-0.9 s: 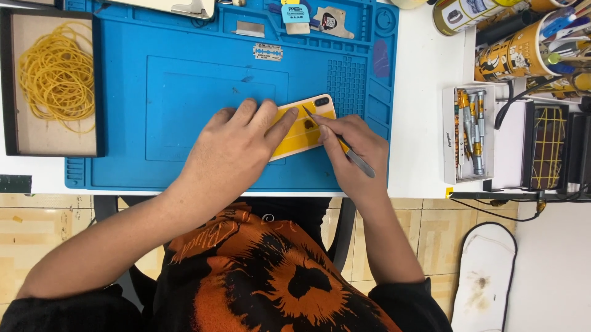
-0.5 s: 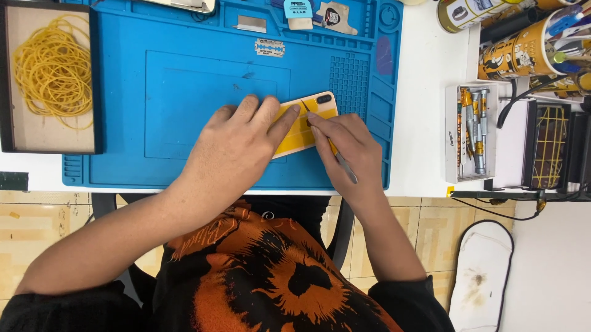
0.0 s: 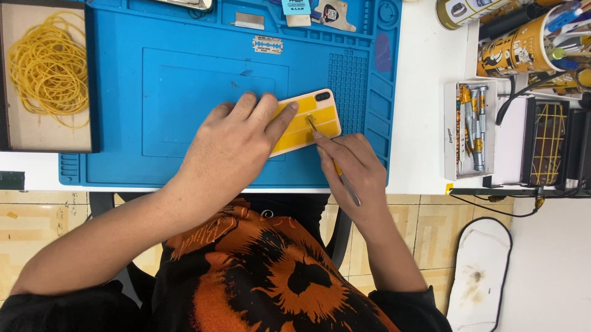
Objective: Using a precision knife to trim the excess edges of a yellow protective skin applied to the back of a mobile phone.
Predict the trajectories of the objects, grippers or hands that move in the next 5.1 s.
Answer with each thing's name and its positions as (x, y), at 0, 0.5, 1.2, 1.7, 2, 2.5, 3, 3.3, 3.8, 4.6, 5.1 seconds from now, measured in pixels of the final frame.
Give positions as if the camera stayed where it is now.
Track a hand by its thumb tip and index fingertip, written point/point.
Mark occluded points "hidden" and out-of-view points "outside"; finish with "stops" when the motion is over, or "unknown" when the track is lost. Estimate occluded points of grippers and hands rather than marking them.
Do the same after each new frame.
phone with yellow skin strips: (291, 125) (293, 125) (282, 128) (273, 129) (272, 128) (272, 128) (273, 128) stops
silver precision knife with yellow band: (335, 163) (344, 181) (365, 182) (326, 149) (320, 150) (318, 158) (323, 176) (327, 186) (331, 196) (330, 162) (331, 181)
left hand: (265, 129)/(289, 99) (264, 131)/(291, 100) (274, 156)/(286, 109) (272, 159)/(288, 104) (272, 158)/(287, 102) (275, 157)/(285, 101) (274, 156)/(286, 102) (274, 158)/(286, 102) (273, 157)/(289, 105) (276, 154)/(296, 117) (279, 154)/(296, 116)
right hand: (322, 150)/(316, 136) (330, 170)/(325, 156) (349, 167)/(346, 154) (311, 136)/(307, 122) (307, 135)/(302, 120) (307, 144)/(302, 128) (310, 162)/(307, 147) (314, 174)/(310, 159) (318, 181)/(315, 169) (317, 149)/(315, 135) (320, 167)/(316, 154)

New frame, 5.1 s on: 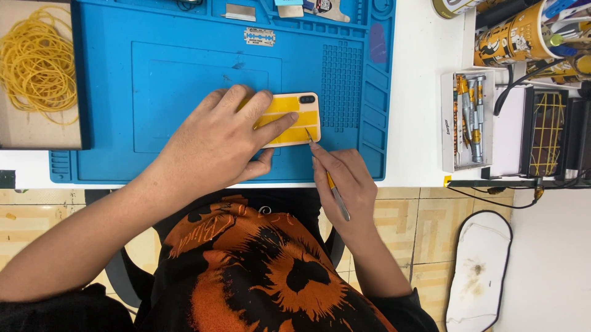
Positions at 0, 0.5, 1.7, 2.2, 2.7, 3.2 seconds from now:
phone with yellow skin strips: (272, 121) (273, 121) (271, 121) (274, 120) (293, 122) (286, 128)
silver precision knife with yellow band: (328, 174) (332, 187) (332, 171) (336, 188) (401, 193) (490, 148)
left hand: (274, 149)/(290, 109) (274, 150)/(293, 109) (283, 146)/(295, 109) (284, 147)/(295, 110) (284, 153)/(315, 107) (283, 159)/(293, 76)
right hand: (316, 161)/(312, 147) (321, 173)/(318, 160) (322, 156)/(318, 142) (325, 172)/(321, 159) (384, 180)/(398, 162) (502, 141)/(487, 129)

